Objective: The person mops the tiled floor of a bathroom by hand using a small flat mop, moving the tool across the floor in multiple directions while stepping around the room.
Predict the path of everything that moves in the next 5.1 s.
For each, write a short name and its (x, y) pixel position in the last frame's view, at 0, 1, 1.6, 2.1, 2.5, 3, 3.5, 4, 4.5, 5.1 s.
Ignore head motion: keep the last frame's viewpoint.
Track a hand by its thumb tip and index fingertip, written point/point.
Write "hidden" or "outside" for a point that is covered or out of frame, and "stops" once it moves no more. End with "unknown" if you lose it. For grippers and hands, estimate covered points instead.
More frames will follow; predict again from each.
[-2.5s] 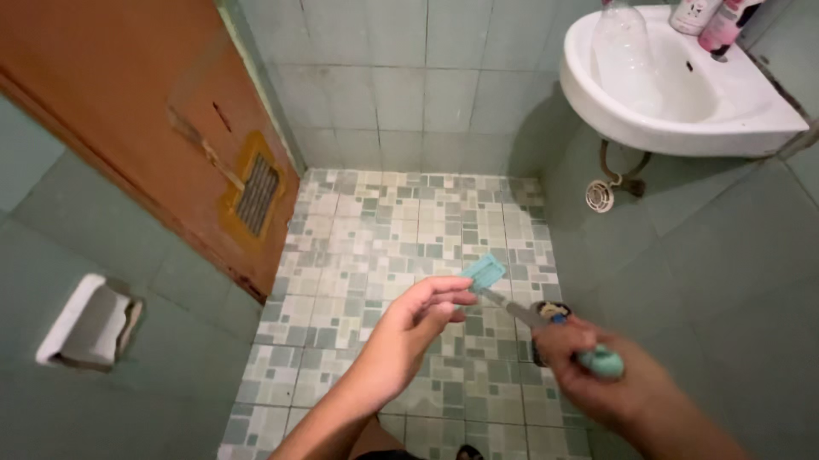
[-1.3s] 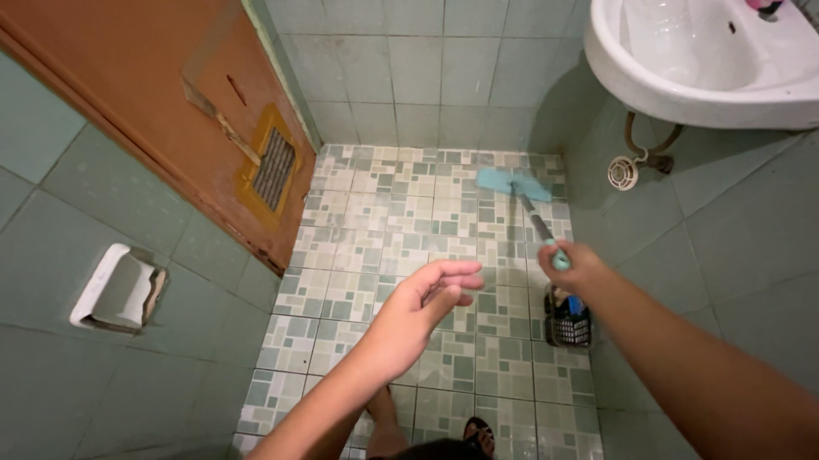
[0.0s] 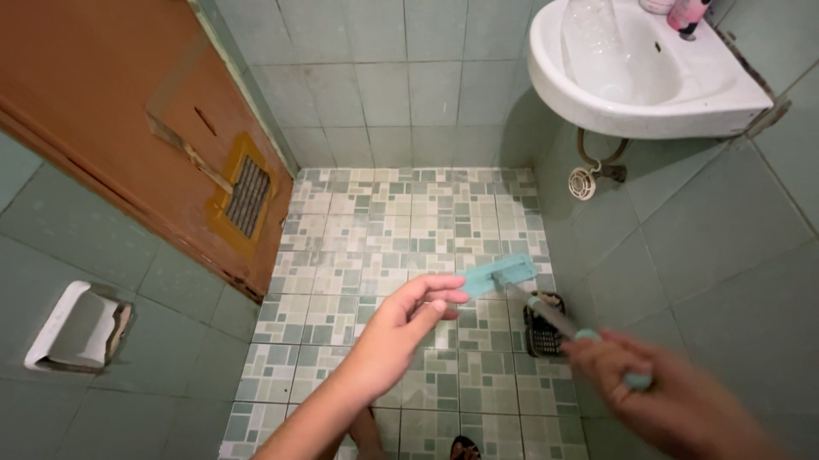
teal flat mop with gray handle: (531, 300) (531, 278) (522, 272) (512, 200) (486, 193) (390, 224) (477, 212) (391, 210) (447, 181) (447, 138)
left hand: (443, 303)/(462, 285) (424, 290)/(443, 267) (404, 246)/(423, 230) (342, 181)/(366, 172) (321, 174)/(345, 167) (332, 175)/(354, 166) (301, 183)/(323, 176) (300, 165)/(322, 158) (283, 136)/(305, 128) (337, 39)/(359, 42)
right hand: (610, 329)/(582, 327) (573, 277)/(547, 279) (584, 317)/(574, 321) (534, 215)/(536, 222) (496, 212)/(498, 216) (415, 272)/(419, 275) (495, 248)/(496, 251) (412, 248)/(408, 255) (450, 205)/(442, 211) (451, 154)/(438, 156)

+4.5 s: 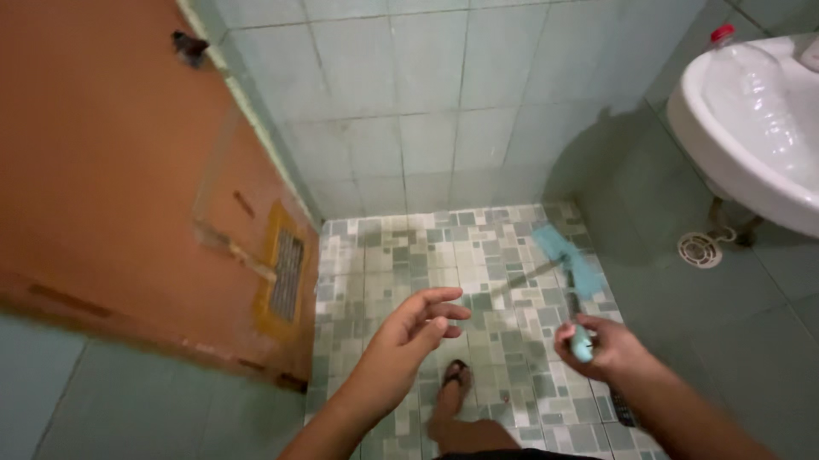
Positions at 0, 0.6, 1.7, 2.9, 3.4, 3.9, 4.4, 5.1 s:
teal flat mop with gray handle: (571, 289) (566, 238) (469, 217) (491, 232) (517, 235) (500, 230) (492, 233) (484, 235)
left hand: (445, 320)/(461, 296) (480, 165)/(501, 162) (452, 124)/(475, 136) (426, 133)/(450, 145) (431, 133)/(455, 144) (443, 139)/(466, 150) (456, 141)/(480, 153) (453, 138)/(477, 151)
right hand: (580, 320)/(570, 328) (579, 261)/(558, 261) (486, 247)/(481, 240) (481, 260)/(474, 257) (515, 258)/(501, 260) (512, 254)/(506, 249) (497, 263)/(491, 259) (492, 274)/(492, 263)

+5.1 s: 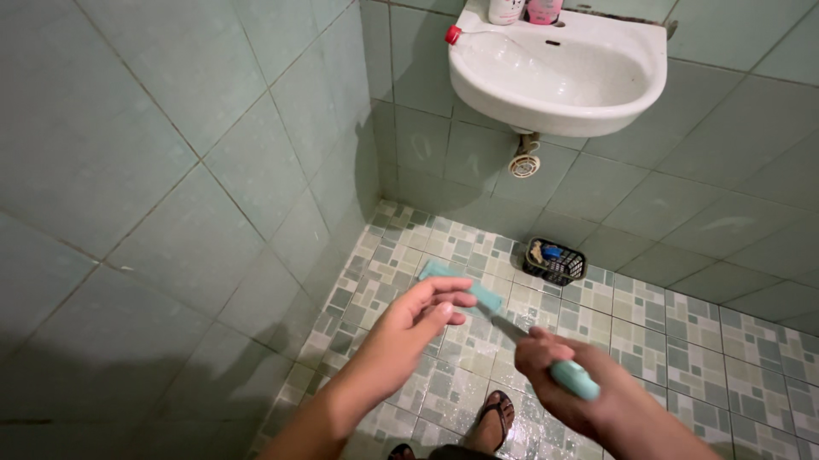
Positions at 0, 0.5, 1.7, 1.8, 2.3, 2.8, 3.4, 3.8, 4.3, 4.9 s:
teal flat mop with gray handle: (493, 317) (484, 272) (475, 326) (475, 304) (530, 318) (516, 290) (556, 350) (472, 288) (529, 340) (586, 343)
left hand: (448, 305)/(470, 287) (450, 312)/(472, 292) (422, 323)/(442, 303) (432, 322)/(449, 297) (514, 358)/(518, 328) (583, 416)/(575, 379) (565, 429)/(558, 394) (562, 454)/(552, 412) (572, 454)/(562, 409) (596, 432)/(593, 396)
right hand: (545, 335)/(538, 329) (517, 294)/(509, 295) (530, 364)/(533, 378) (516, 343)/(514, 354) (615, 357)/(599, 369) (577, 327)/(562, 308) (634, 374)/(622, 389) (495, 302)/(493, 310) (573, 344)/(580, 355) (646, 373)/(645, 379)

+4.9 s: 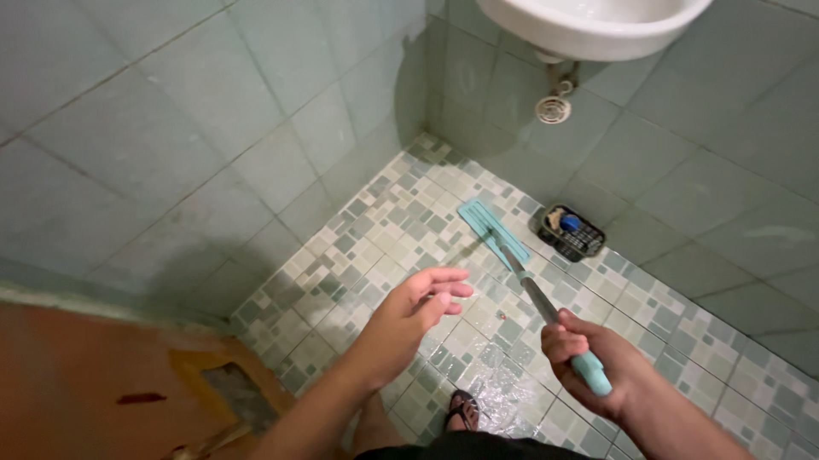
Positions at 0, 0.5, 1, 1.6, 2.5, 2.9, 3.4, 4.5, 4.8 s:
teal flat mop with gray handle: (522, 275) (532, 257) (520, 249) (502, 226) (453, 202) (481, 270) (446, 192) (394, 201) (424, 155)
left hand: (445, 299)/(464, 278) (483, 301)/(502, 281) (475, 305)/(493, 283) (455, 308)/(475, 280) (425, 305)/(443, 273) (402, 300)/(419, 275) (392, 272)/(409, 252) (300, 147)/(327, 140) (309, 149)/(334, 140)
right hand: (568, 318)/(565, 322) (556, 298)/(556, 299) (547, 289)/(547, 291) (549, 240)/(552, 248) (474, 217)/(480, 224) (535, 266)/(526, 272) (478, 213)/(470, 223) (444, 209)/(415, 213) (453, 157)/(433, 165)

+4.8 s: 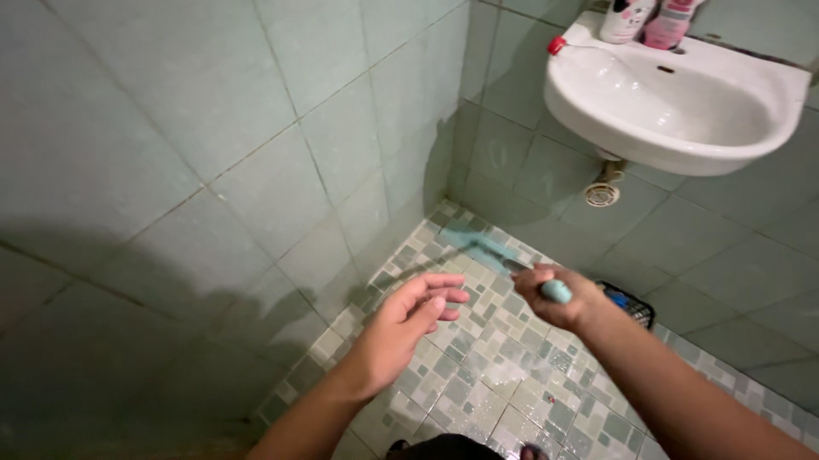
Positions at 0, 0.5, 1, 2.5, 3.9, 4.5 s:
teal flat mop with gray handle: (504, 261) (553, 314) (559, 306) (517, 299) (730, 365) (597, 301)
left hand: (441, 299)/(460, 282) (525, 328)/(526, 305) (602, 453)/(593, 414) outside outside/(778, 446) outside/(793, 433)
right hand: (537, 265)/(515, 273) (610, 303)/(594, 317) (599, 332)/(589, 331) (551, 284)/(549, 298) (781, 335)/(798, 337) (641, 297)/(633, 311)

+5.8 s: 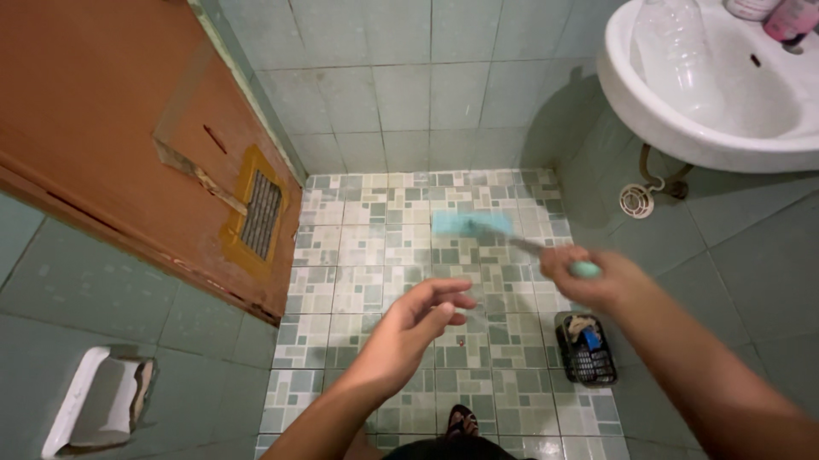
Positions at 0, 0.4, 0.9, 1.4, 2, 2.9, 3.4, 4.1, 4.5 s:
teal flat mop with gray handle: (512, 240) (505, 253) (509, 235) (512, 284) (493, 262) (459, 301) (468, 281) (434, 277) (481, 262)
left hand: (449, 308)/(468, 288) (450, 307)/(469, 286) (438, 295)/(456, 274) (424, 302)/(445, 283) (368, 285)/(400, 275) (344, 289)/(376, 298) (338, 281)/(369, 288) (343, 275)/(374, 272) (387, 255)/(412, 241)
right hand: (575, 254)/(555, 252) (549, 290)/(537, 298) (557, 248)/(542, 255) (605, 324)/(578, 318) (519, 315)/(506, 314) (463, 350)/(443, 345) (505, 329)/(482, 314) (489, 314)/(453, 302) (506, 298)/(498, 312)

